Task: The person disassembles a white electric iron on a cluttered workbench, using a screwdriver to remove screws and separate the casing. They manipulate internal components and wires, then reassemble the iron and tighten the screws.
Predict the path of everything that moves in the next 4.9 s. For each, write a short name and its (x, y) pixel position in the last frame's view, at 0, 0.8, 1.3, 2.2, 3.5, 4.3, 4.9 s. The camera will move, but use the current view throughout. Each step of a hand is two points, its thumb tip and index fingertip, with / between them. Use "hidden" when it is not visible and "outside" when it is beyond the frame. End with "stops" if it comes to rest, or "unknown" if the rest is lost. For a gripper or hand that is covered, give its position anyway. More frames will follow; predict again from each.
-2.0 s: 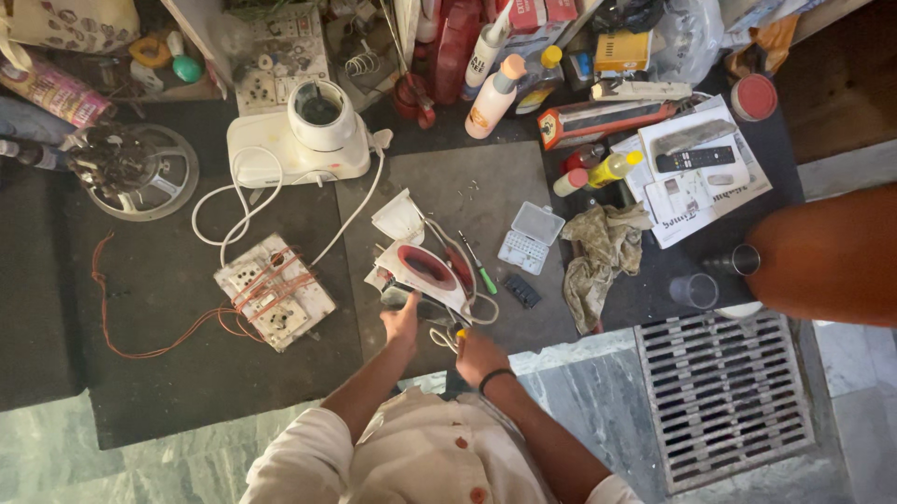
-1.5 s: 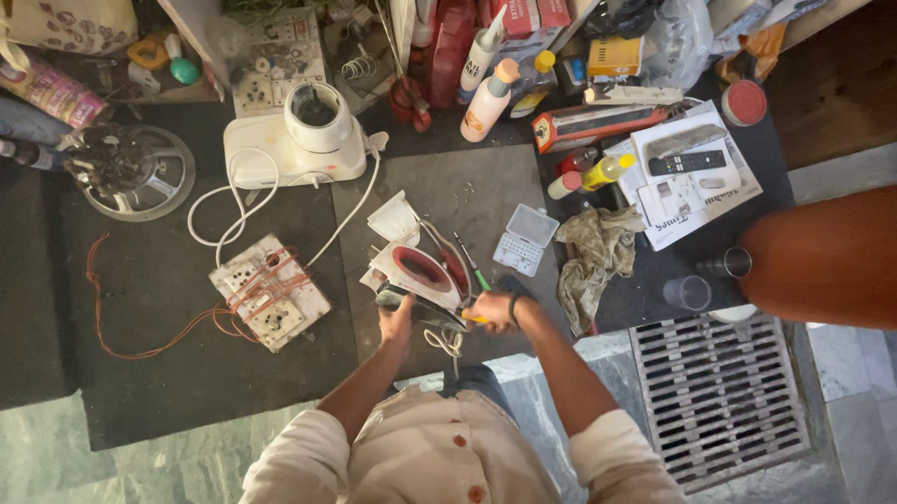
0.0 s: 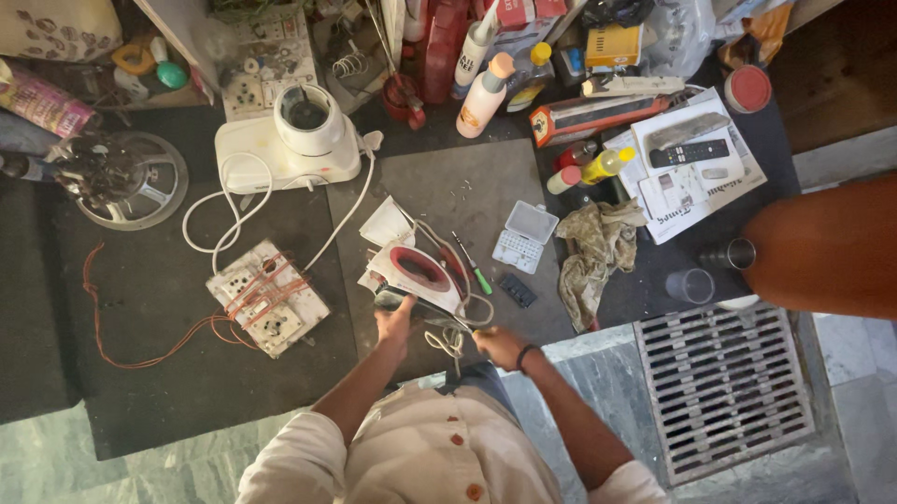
white and red electric iron: (413, 277) (413, 277) (415, 278) (411, 276) (394, 272) stops
yellow-handled pliers: (472, 330) (465, 337) (469, 329) (473, 343) (459, 310) (463, 308) (457, 328)
left hand: (412, 297)/(402, 292) (416, 295)/(389, 307) (414, 296)/(396, 299) (411, 292)/(391, 304) (399, 291)/(379, 303) (407, 296)/(389, 311) (401, 293)/(388, 305)
right hand: (470, 339)/(478, 347) (463, 345)/(471, 348) (469, 330)/(474, 343) (474, 352)/(479, 354) (458, 319)/(465, 318) (467, 308)/(469, 308) (459, 341)/(463, 332)

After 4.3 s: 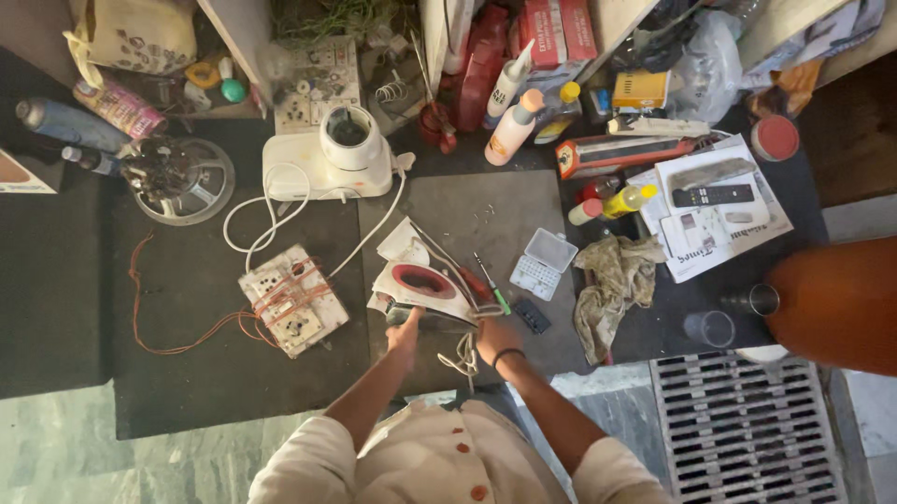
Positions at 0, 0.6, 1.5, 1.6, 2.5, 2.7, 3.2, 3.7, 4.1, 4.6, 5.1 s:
yellow-handled pliers: (475, 323) (467, 341) (465, 324) (463, 324) (473, 319) (475, 318) (468, 332) (469, 338) (473, 335) (483, 325) (482, 340)
left hand: (421, 308)/(403, 322) (416, 304)/(402, 317) (427, 306)/(394, 322) (428, 304)/(394, 316) (429, 306)/(385, 318) (432, 306)/(392, 313) (445, 310)/(387, 322) stops
right hand: (478, 323)/(481, 324) (469, 353)/(474, 346) (468, 330)/(470, 328) (464, 336)/(469, 330) (474, 325)/(480, 337) (475, 323)/(484, 335) (468, 338)/(470, 343) (467, 347)/(477, 352) (473, 337)/(478, 347) (485, 328)/(493, 343) (478, 343)/(485, 349)

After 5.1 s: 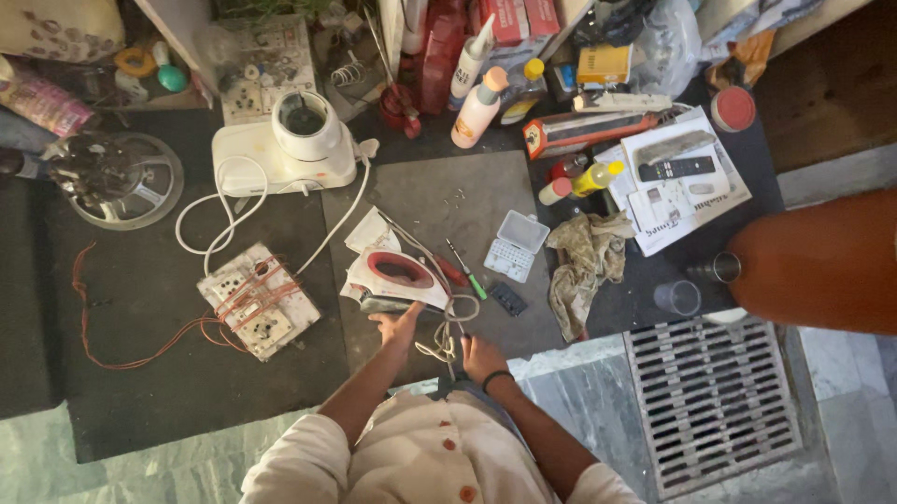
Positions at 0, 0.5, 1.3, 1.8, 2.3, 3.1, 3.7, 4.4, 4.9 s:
white and red electric iron: (395, 281) (398, 284) (396, 283) (396, 283) (398, 284) (396, 279) (420, 273) (423, 305) (426, 320)
yellow-handled pliers: (464, 333) (463, 344) (460, 341) (456, 335) (453, 321) (449, 321) (474, 275) (451, 265) (446, 288)
left hand: (423, 304)/(367, 318) (422, 307)/(369, 321) (422, 306)/(369, 320) (422, 308)/(369, 319) (425, 305)/(369, 318) (418, 301)/(365, 312) (427, 318)/(376, 262) (405, 308)/(412, 276) (414, 333)/(437, 309)
right hand: (461, 337)/(468, 342) (468, 351)/(474, 352) (463, 350)/(466, 349) (458, 343)/(464, 341) (449, 326)/(454, 324) (450, 335)/(454, 329) (452, 281)/(460, 271) (438, 269)/(453, 262) (435, 299)/(446, 283)

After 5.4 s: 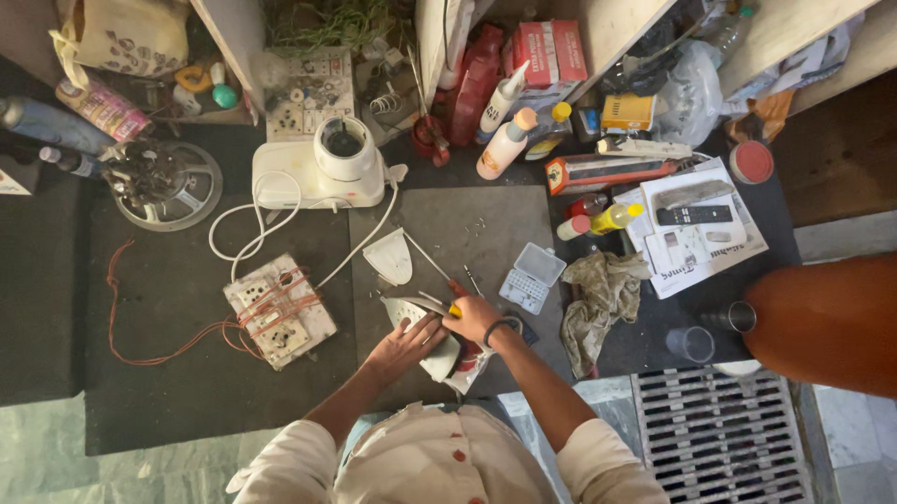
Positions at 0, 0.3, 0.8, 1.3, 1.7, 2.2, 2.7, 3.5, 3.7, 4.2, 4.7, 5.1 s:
white and red electric iron: (440, 344) (437, 345) (443, 337) (444, 306) (445, 304) (450, 308) (455, 309) (456, 316) (458, 318) (460, 317) (453, 315) (453, 314)
yellow-handled pliers: (450, 308) (455, 306) (466, 290) (464, 328) (460, 335) (465, 340) (472, 343) (489, 298) (493, 295) (492, 292) (478, 293) (479, 288)
left hand: (420, 349)/(443, 328) (423, 346)/(449, 323) (421, 338)/(455, 314) (417, 313)/(411, 282) (420, 327)/(401, 281) (434, 333)/(408, 279) (442, 327)/(417, 276) (449, 343)/(443, 288) (450, 339)/(444, 287) (446, 336)/(456, 282) (439, 331)/(445, 280) (447, 334)/(450, 281)
right hand: (446, 319)/(457, 317) (448, 318)/(458, 311) (455, 305)/(461, 311) (446, 342)/(456, 321) (445, 343)/(457, 324) (450, 350)/(463, 331) (454, 349)/(468, 335) (478, 303)/(481, 289) (482, 299)/(480, 292) (482, 301)/(480, 295) (468, 308)/(469, 296) (456, 317)/(476, 287)

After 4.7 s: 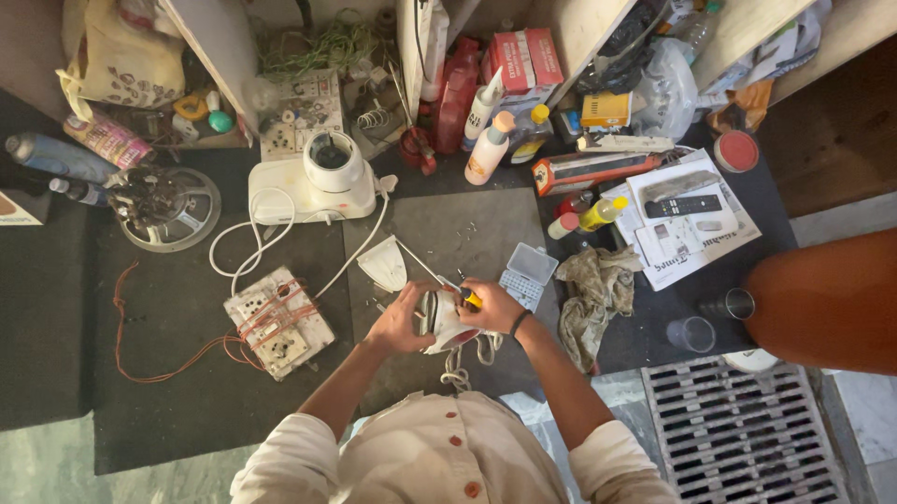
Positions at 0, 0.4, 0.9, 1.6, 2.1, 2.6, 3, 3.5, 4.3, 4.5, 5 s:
white and red electric iron: (446, 319) (445, 318) (449, 319) (439, 319) (439, 312) (446, 297) (442, 291) (433, 292) (432, 297) stops
yellow-handled pliers: (469, 297) (470, 291) (477, 288) (461, 295) (463, 312) (467, 327) (462, 324) (453, 327) (455, 326) (456, 326) (465, 326)
left hand: (432, 336)/(436, 285) (440, 338)/(440, 286) (438, 337)/(439, 287) (429, 334)/(427, 288) (440, 321)/(430, 273) (442, 297)/(418, 255) (441, 310)/(405, 255) (435, 314)/(390, 268) (431, 307)/(391, 272) stops
right hand: (461, 312)/(461, 301) (448, 321)/(468, 291) (465, 303)/(465, 298) (450, 308)/(449, 294) (444, 329)/(458, 279) (443, 343)/(474, 286) (446, 335)/(459, 288) (449, 335)/(451, 292) (450, 331)/(448, 293) (450, 329)/(448, 293) (451, 327)/(453, 303)

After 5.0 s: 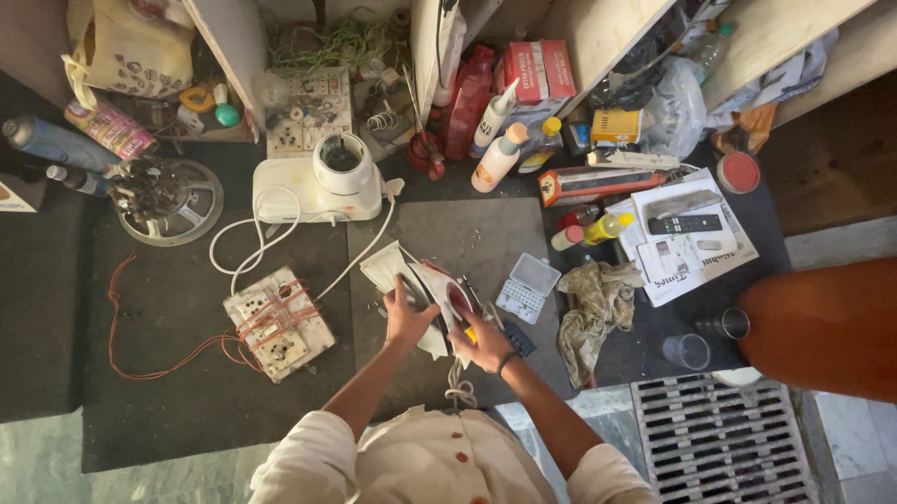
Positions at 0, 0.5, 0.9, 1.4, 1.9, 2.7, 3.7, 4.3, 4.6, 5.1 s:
white and red electric iron: (436, 304) (441, 303) (445, 303) (447, 303) (454, 309) (460, 301) (458, 310) stops
left hand: (437, 308)/(393, 275) (454, 310)/(409, 269) (460, 310)/(412, 272) (467, 309)/(418, 273) (469, 313)/(423, 278) (474, 299)/(431, 267) (470, 318)/(432, 274) stops
right hand: (454, 332)/(457, 308) (457, 307)/(455, 295) (457, 306)/(459, 302) (464, 312)/(468, 308) (469, 306)/(472, 305) (470, 301)/(479, 296) (462, 297)/(471, 294) (463, 294)/(467, 297) stops

